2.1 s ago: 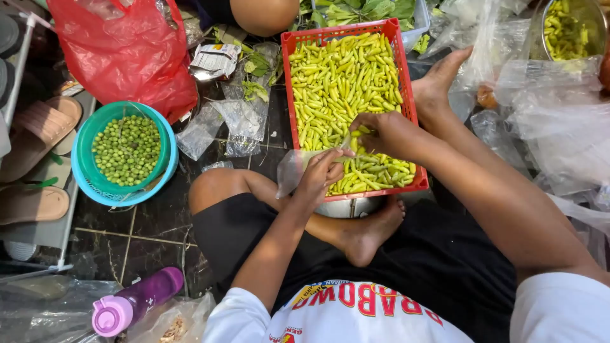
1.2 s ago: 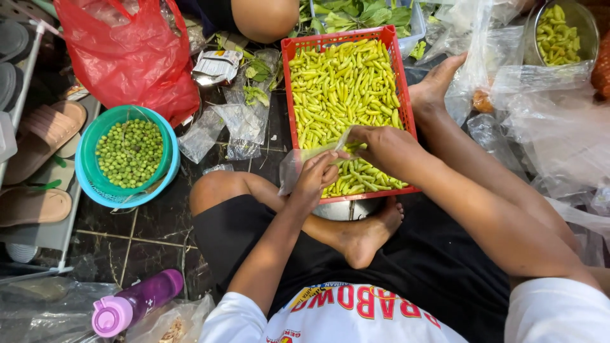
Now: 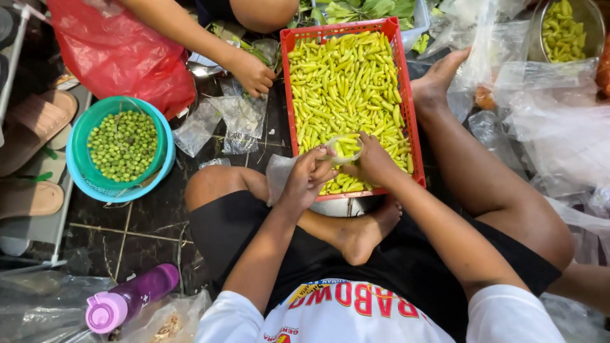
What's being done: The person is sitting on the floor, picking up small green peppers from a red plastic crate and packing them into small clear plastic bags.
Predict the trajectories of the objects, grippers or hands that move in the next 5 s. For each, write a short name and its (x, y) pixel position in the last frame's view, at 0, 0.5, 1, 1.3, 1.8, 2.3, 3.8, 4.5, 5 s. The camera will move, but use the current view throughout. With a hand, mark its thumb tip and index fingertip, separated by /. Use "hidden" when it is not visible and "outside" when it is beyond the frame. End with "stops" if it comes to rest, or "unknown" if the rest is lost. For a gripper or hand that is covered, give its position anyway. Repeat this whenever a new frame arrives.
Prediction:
small clear plastic bag: (310, 164) (315, 163) (305, 163) (309, 164) (313, 159) (349, 146) (352, 139) (353, 136) (348, 132)
left hand: (323, 152)/(334, 153) (326, 154)/(335, 156) (330, 149)/(339, 152) (331, 150)/(341, 153) (334, 148)/(343, 153) (345, 146)/(361, 146) (335, 144)/(340, 150) (336, 142)/(348, 149) (336, 141)/(351, 148)
right hand: (340, 169)/(349, 141) (371, 122)/(373, 113) (351, 147)/(343, 134) (351, 148)/(342, 128) (365, 133)/(360, 124) (375, 126)/(375, 112) (381, 118)/(381, 119) (462, 48)/(439, 57) (377, 139)/(378, 123)

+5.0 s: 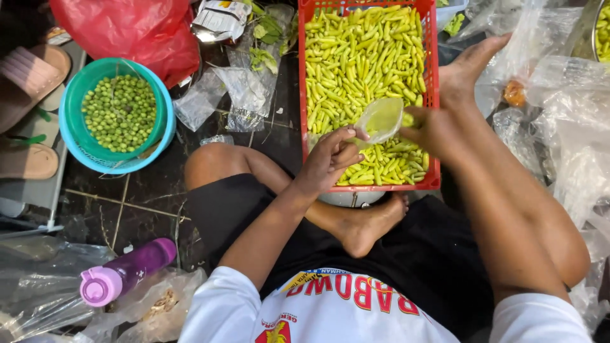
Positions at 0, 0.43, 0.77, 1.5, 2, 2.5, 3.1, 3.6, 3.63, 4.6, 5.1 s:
small clear plastic bag: (367, 126) (368, 132) (359, 136) (355, 136) (358, 128) (360, 127) (372, 126) (370, 125) (371, 125) (354, 140) (363, 138)
handful of small green peppers: (408, 119) (409, 113) (397, 116) (395, 126) hidden hidden hidden hidden hidden hidden hidden
left hand: (352, 135)/(368, 144) (361, 134)/(378, 143) (360, 133)/(380, 134) (365, 132)/(385, 135) (367, 135)/(384, 136) (359, 132)/(379, 131) (358, 135)/(377, 136) (355, 135)/(373, 138) (356, 135)/(374, 140) (359, 134)/(380, 135) (361, 137)/(377, 139)
right hand: (395, 133)/(398, 115) (415, 129)/(401, 113) (386, 122)/(383, 123) (396, 131)/(388, 127) (397, 116)/(381, 101) (392, 122)/(378, 115) (376, 170)/(388, 143) (412, 123)/(416, 103) (416, 121)/(421, 100) (384, 140)/(385, 123) (385, 133)/(382, 124)

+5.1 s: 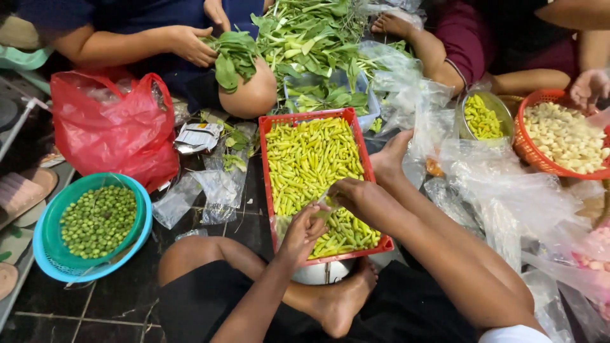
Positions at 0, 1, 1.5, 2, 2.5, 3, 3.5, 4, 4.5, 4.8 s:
handful of small green peppers: hidden hidden hidden hidden hidden (354, 214) (341, 194) (343, 194) hidden hidden
left hand: (317, 209)/(330, 209) (307, 206)/(320, 211) (305, 205)/(319, 212) (300, 209)/(312, 207) (300, 212)/(313, 210) (300, 213)/(312, 211) (308, 212)/(322, 211) (306, 210)/(320, 206) stops
right hand: (334, 202)/(330, 196) (392, 189)/(390, 186) (399, 132)/(371, 142) (395, 216)/(397, 201) (329, 236)/(339, 212) (348, 220)/(349, 209) (339, 201)/(338, 187) (339, 199)/(343, 193) (345, 195)/(343, 184) (332, 215)/(325, 190)

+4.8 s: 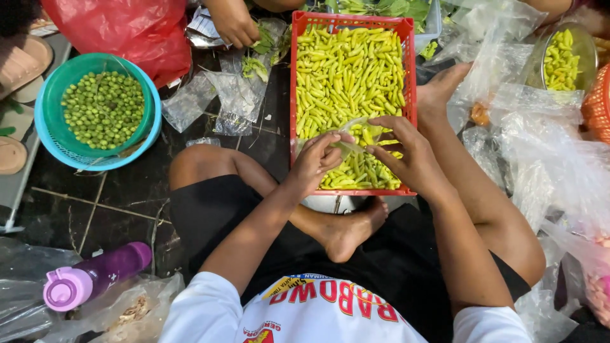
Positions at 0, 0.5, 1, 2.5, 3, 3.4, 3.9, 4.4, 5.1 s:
small clear plastic bag: (351, 136) (343, 133) (340, 136) (343, 136) (344, 138) (344, 138) (352, 172) (356, 196) (384, 246)
left hand: (338, 137)/(356, 133) (336, 139)/(355, 135) (336, 140)/(354, 136) (324, 140)/(340, 140) (327, 139)/(343, 139) (331, 139)/(347, 138) (338, 150)/(355, 130) (369, 197)/(375, 168) (377, 261)/(378, 269)
right hand: (371, 149)/(371, 118) (363, 142)/(355, 121) (364, 136)/(363, 106) (391, 129)/(395, 118) (366, 118)/(367, 110) (363, 161)/(355, 107) (377, 153)/(377, 145) (374, 208)/(378, 206) (417, 240)/(417, 240)

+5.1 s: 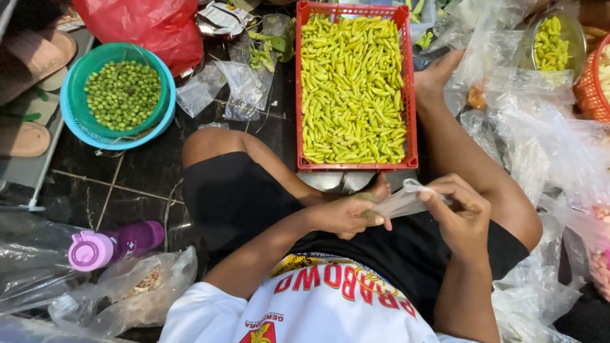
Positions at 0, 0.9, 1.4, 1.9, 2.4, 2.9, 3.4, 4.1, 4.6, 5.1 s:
small clear plastic bag: (389, 205) (384, 222) (370, 246) (374, 256) (371, 184) (402, 275) (358, 244) (356, 196) (352, 208) (352, 216)
left hand: (383, 221)/(384, 230) (378, 221)/(384, 217) (368, 253)/(356, 260) (373, 267)/(364, 275) (377, 233)/(397, 214) (389, 255)/(401, 254) (367, 220)/(375, 214) (359, 202)/(364, 212) (359, 212)/(364, 221) (363, 223)/(366, 230)
right hand: (419, 194)/(420, 195) (373, 243)/(368, 216) (401, 252)/(395, 268) (415, 265)/(406, 283) (358, 231)/(355, 229) (432, 232)/(406, 223) (390, 212)/(378, 213) (377, 208)/(370, 204) (358, 225)/(367, 220) (363, 230)/(367, 230)

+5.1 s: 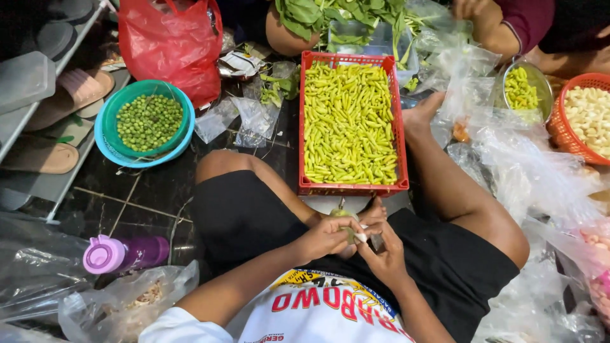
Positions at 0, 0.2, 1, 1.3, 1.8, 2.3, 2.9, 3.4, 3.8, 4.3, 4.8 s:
small clear plastic bag: (348, 225) (358, 249) (356, 237) (372, 255) (361, 241) (359, 246) (356, 243) (359, 253) (367, 270) (354, 263) (358, 255)
left hand: (358, 232)/(361, 238) (358, 241)/(363, 244) (346, 253)/(359, 252) (352, 256)/(355, 266) (352, 256)/(351, 263) (354, 258)/(350, 269) (355, 256)/(350, 267) (348, 266)/(348, 277) (351, 268)/(351, 277) (355, 265)/(347, 276) (357, 268)/(352, 275)
right hand: (358, 238)/(362, 237) (367, 245)/(373, 246) (368, 252)/(377, 254) (371, 255)/(380, 240) (367, 255)/(363, 251) (366, 260)/(367, 256) (361, 256)/(361, 252) (363, 274)/(371, 266) (365, 273)/(377, 266) (363, 260)/(358, 257) (356, 264)/(363, 260)

